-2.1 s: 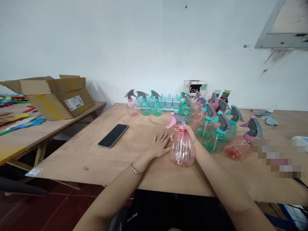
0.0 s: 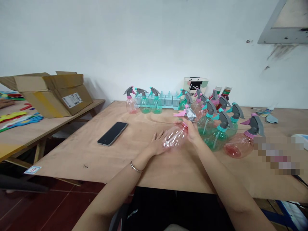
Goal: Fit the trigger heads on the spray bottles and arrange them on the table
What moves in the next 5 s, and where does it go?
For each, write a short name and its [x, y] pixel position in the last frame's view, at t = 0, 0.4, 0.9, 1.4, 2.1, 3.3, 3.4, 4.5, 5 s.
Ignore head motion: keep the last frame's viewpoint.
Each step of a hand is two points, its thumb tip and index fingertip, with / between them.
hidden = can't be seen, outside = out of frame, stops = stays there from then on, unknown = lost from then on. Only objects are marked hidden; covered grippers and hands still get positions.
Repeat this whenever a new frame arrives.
pink spray bottle: [177, 133] [190, 125] [192, 118] stops
green spray bottle: [156, 103] [156, 103] [156, 103] [157, 100] [163, 110] [190, 145] [191, 146] hidden hidden
right hand: [182, 120]/[180, 122] [188, 117]/[192, 110] [185, 120]/[197, 112] [187, 126]/[193, 118] [187, 128]/[186, 122] [183, 121]/[178, 117] [179, 123]/[177, 117] unknown

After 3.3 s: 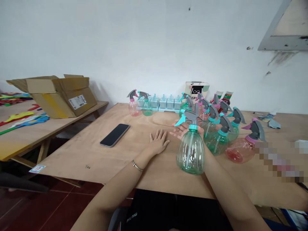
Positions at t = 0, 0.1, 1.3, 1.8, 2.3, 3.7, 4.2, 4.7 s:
green spray bottle: [191, 148] [192, 149] hidden hidden hidden [196, 134] stops
left hand: [169, 140]/[167, 132] [171, 142]/[169, 134] [170, 142]/[169, 134] [170, 142]/[169, 134] [171, 144]/[169, 135] [164, 129]/[162, 122] [149, 100]/[137, 96] unknown

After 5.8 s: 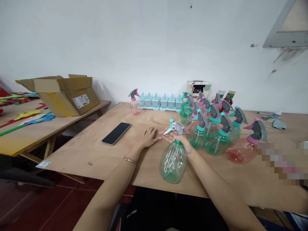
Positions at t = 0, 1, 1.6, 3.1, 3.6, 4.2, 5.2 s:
green spray bottle: [174, 158] [179, 160] [175, 161] hidden [260, 171] stops
pink spray bottle: [135, 105] [135, 105] [135, 105] [135, 105] [141, 110] [151, 117] [173, 140]
right hand: [173, 135]/[166, 132] [182, 135]/[177, 132] [177, 138]/[172, 134] unknown

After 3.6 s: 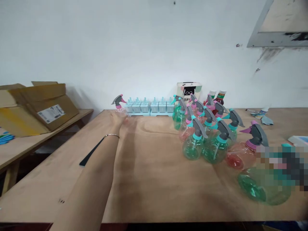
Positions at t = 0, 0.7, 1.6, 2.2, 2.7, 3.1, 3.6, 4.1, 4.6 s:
pink spray bottle: [126, 124] [141, 128] hidden hidden hidden hidden hidden [147, 211] [154, 195]

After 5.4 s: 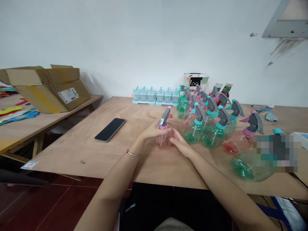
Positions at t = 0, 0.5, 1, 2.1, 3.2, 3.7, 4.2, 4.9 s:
pink spray bottle: [164, 133] [154, 134] [158, 143] [155, 141] [140, 120] [131, 104] [131, 100] [131, 100]
left hand: [171, 129]/[173, 119] [155, 125]/[164, 116] [160, 129]/[170, 119] [157, 127]/[162, 125] [146, 119]/[141, 112] [137, 106]/[127, 104] unknown
right hand: [171, 136]/[167, 126] [186, 123]/[169, 127] [163, 169]/[155, 145] [158, 167]/[156, 139] unknown

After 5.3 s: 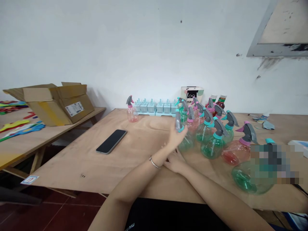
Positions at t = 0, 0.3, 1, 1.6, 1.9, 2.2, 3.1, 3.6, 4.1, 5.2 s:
pink spray bottle: [190, 124] [190, 124] [190, 124] [190, 124] [190, 124] [190, 124] [190, 124] [190, 124] [190, 124] [167, 117]
green spray bottle: [182, 135] [161, 147] [164, 152] [165, 154] [166, 148] [167, 150] [133, 113] [128, 115] stops
left hand: [188, 126]/[182, 118] [164, 132]/[171, 126] [165, 139]/[174, 134] [168, 141]/[178, 135] [168, 137]/[177, 132] [170, 138]/[178, 135] [133, 109]/[129, 104] [127, 110]/[124, 108] unknown
right hand: [161, 159]/[162, 147] [162, 159]/[161, 147] [168, 155]/[168, 143] [167, 156]/[168, 144] [168, 158]/[167, 147] [168, 158]/[166, 149] [164, 158]/[167, 146] stops

